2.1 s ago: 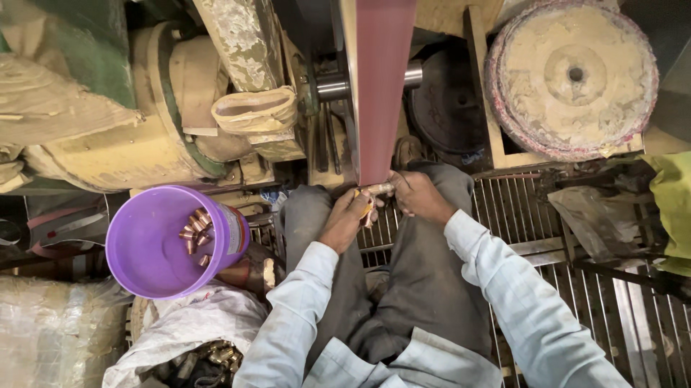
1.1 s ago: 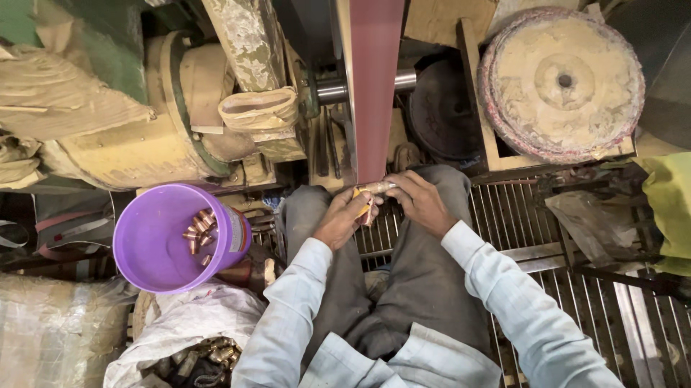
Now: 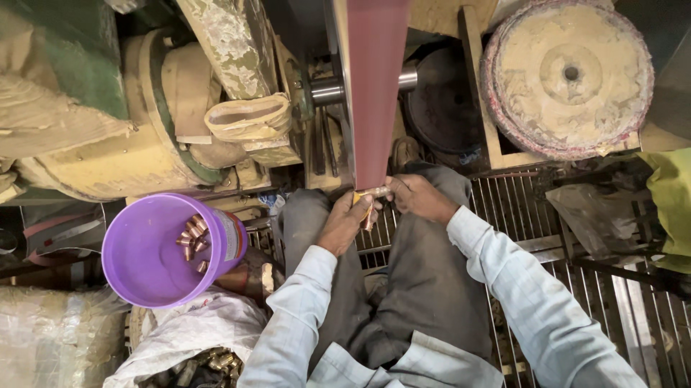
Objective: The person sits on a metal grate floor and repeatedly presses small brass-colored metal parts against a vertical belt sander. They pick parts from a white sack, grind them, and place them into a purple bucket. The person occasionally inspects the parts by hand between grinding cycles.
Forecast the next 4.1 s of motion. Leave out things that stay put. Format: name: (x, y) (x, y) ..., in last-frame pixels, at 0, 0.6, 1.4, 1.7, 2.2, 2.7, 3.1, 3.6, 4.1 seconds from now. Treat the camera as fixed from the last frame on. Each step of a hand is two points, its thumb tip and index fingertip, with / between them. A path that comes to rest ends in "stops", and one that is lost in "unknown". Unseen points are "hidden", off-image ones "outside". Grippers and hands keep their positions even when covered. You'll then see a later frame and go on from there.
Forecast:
tape-wrapped metal holder rod: (385, 191) (385, 196) (385, 191) (386, 190) (385, 192) (388, 190) (396, 231) (382, 193) (384, 201)
yellow and red sandpaper pad: (363, 207) (363, 212) (361, 209) (363, 207) (364, 208) (365, 206) (361, 240) (359, 208) (360, 218)
small brass fitting: (369, 193) (369, 199) (368, 193) (369, 192) (370, 193) (371, 192) (377, 231) (365, 194) (367, 200)
left hand: (370, 197)/(379, 195) (371, 207)/(378, 195) (368, 198)/(377, 194) (370, 197)/(377, 194) (371, 197)/(378, 194) (373, 196)/(377, 195) (376, 243)/(378, 222) (368, 200)/(375, 195) (366, 209)/(374, 206)
right hand: (389, 180)/(392, 201) (396, 194)/(394, 190) (389, 191)/(388, 187) (388, 187)/(389, 185) (388, 176)/(391, 200) (389, 179)/(396, 194) (401, 222)/(400, 238) (388, 194)/(383, 184) (387, 188)/(392, 209)

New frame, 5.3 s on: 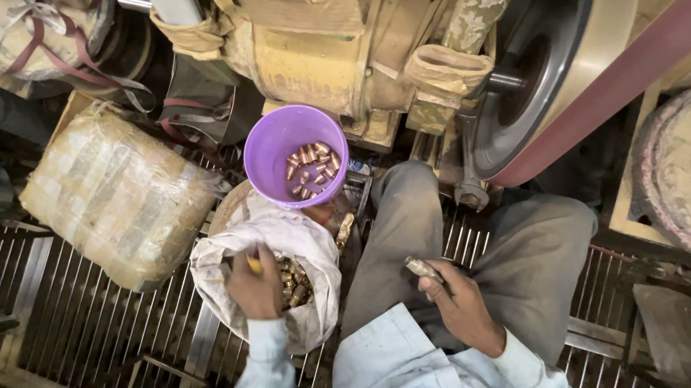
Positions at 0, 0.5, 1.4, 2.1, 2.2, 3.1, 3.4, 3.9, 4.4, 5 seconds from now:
tape-wrapped metal holder rod: (424, 271) (415, 285) (416, 299) (478, 307) (480, 306) (494, 299) (509, 304) (526, 264) (529, 212) (526, 202)
yellow and red sandpaper pad: (254, 263) (264, 268) (281, 276) (426, 287) (429, 288) (457, 277) (465, 280) (482, 257) (485, 215) (487, 206)
small brass fitting: hidden hidden hidden (455, 292) (457, 292) (481, 281) (491, 288) (505, 255) (507, 205) (504, 197)
left hand: (265, 247)/(261, 247) (299, 282)/(288, 267) (297, 276)/(301, 277) (444, 293)/(449, 277) (445, 295)/(452, 279) (477, 284)/(482, 277) (466, 266)/(477, 256) (495, 260)/(499, 248) (499, 213)/(504, 210) (501, 203)/(502, 206)
right hand: (424, 280)/(418, 265) (415, 296)/(413, 278) (419, 311)/(418, 286) (475, 319)/(490, 295) (475, 319)/(490, 296) (509, 298)/(491, 318) (520, 301)/(503, 322) (525, 272)/(521, 262) (530, 217)/(533, 202) (525, 206)/(527, 197)

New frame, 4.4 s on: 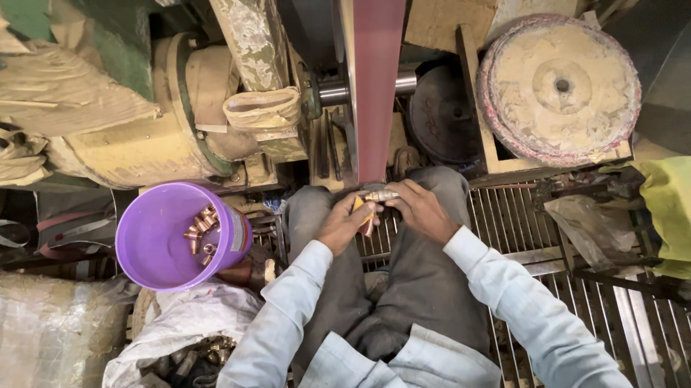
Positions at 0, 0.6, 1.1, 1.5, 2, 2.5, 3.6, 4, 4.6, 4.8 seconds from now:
tape-wrapped metal holder rod: (389, 195) (386, 186) (386, 185) (383, 185) (401, 240) (392, 197) (389, 185) stops
yellow and red sandpaper pad: (363, 211) (362, 201) (363, 200) (363, 199) (366, 248) (366, 212) (367, 201) stops
small brass fitting: (373, 196) (370, 188) (370, 187) (369, 187) (383, 241) (375, 199) (373, 187) stops
left hand: (371, 205)/(377, 199) (371, 194)/(376, 195) (371, 192)/(375, 193) (373, 190)/(377, 192) (383, 250)/(382, 225) (377, 206)/(382, 198) (379, 193)/(384, 191) (379, 190)/(384, 191) stops
right hand: (392, 199)/(387, 186) (386, 190)/(385, 181) (384, 189)/(383, 182) (385, 181)/(385, 192) (404, 250)/(399, 226) (397, 201)/(393, 187) (389, 191)/(387, 181) (390, 185)/(387, 182) (390, 178)/(392, 193) (389, 171)/(394, 190)

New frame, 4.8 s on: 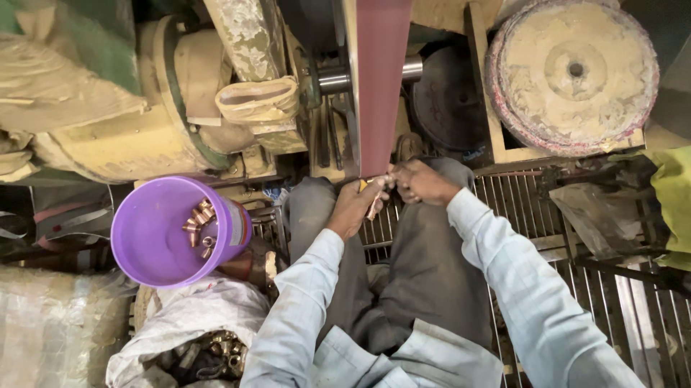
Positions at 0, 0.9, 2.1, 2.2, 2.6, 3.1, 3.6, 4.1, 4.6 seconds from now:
tape-wrapped metal holder rod: (389, 178) (410, 266) (396, 282) (397, 286) (396, 315) (370, 362) outside outside outside
yellow and red sandpaper pad: (367, 193) (368, 262) (356, 285) (350, 288) (350, 328) (359, 340) (368, 386) outside (368, 361)
small brass fitting: (374, 180) (393, 264) (376, 276) (367, 278) (350, 307) (359, 327) (370, 378) outside (352, 345)
left hand: (381, 181)/(386, 187) (380, 273)/(387, 250) (375, 285)/(382, 270) (364, 284)/(373, 270) (337, 298)/(350, 290) (358, 306)/(366, 314) (387, 375)/(394, 380) outside (366, 329)/(374, 341)
right hand: (391, 166)/(395, 185) (425, 260)/(415, 278) (401, 292)/(394, 286) (404, 298)/(402, 278) (401, 330)/(398, 301) (383, 377)/(370, 346) outside outside outside

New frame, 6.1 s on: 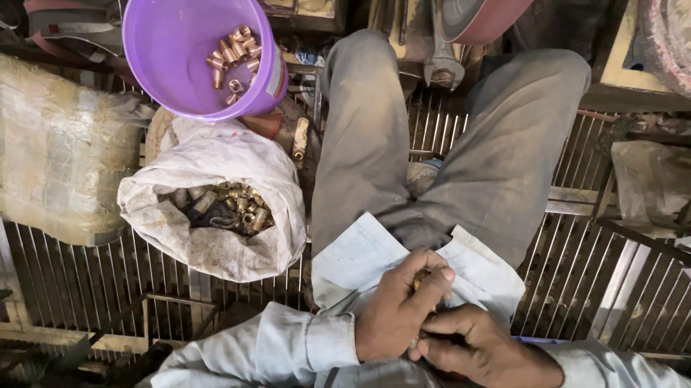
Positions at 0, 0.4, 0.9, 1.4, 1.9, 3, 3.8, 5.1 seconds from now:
tape-wrapped metal holder rod: hidden hidden (420, 320) (417, 311) (414, 302) (430, 268) (464, 240) (457, 227)
yellow and red sandpaper pad: (419, 283) (422, 281) (419, 276) (417, 272) (413, 262) (399, 237) (434, 262) hidden
small brass fitting: hidden hidden (411, 254) (420, 264) (398, 239) (396, 219) (435, 231) (436, 225)
left hand: (448, 276)/(447, 282) (449, 275)/(447, 280) (434, 249)/(437, 259) (443, 262)/(440, 265) (414, 234)/(419, 243) (384, 197)/(398, 200) (430, 239)/(457, 218) (433, 230)/(447, 204)
right hand: (422, 347)/(414, 356) (424, 349)/(419, 351) (434, 311)/(408, 321) (418, 327)/(414, 332) (427, 299)/(402, 295) (432, 284)/(414, 254) (468, 253)/(474, 223) (460, 227)/(446, 224)

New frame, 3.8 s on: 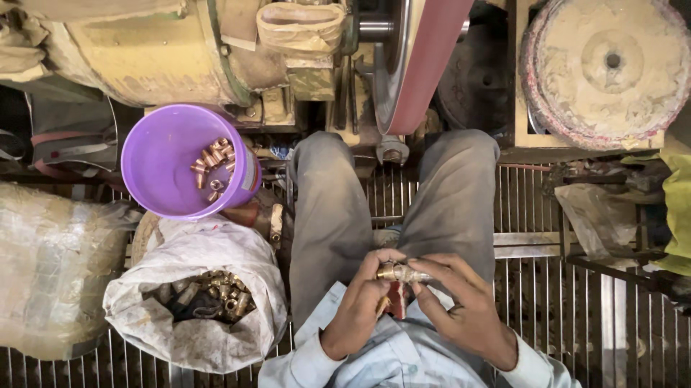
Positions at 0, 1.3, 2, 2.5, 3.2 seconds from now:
tape-wrapped metal holder rod: (410, 275) (411, 269) (451, 240) (432, 205) (422, 141)
yellow and red sandpaper pad: (391, 300) hidden (309, 239) (394, 211) (391, 157)
small brass fitting: (387, 272) (392, 269) (427, 238) (410, 205) (402, 141)
left hand: (384, 279)/(404, 259) (389, 274)/(396, 249) (322, 236)/(308, 211) (399, 218)/(403, 198) (400, 151)/(410, 147)
right hand: (417, 287)/(414, 259) (412, 268)/(402, 268) (451, 252)/(444, 227) (433, 215)/(433, 193) (425, 150)/(423, 133)

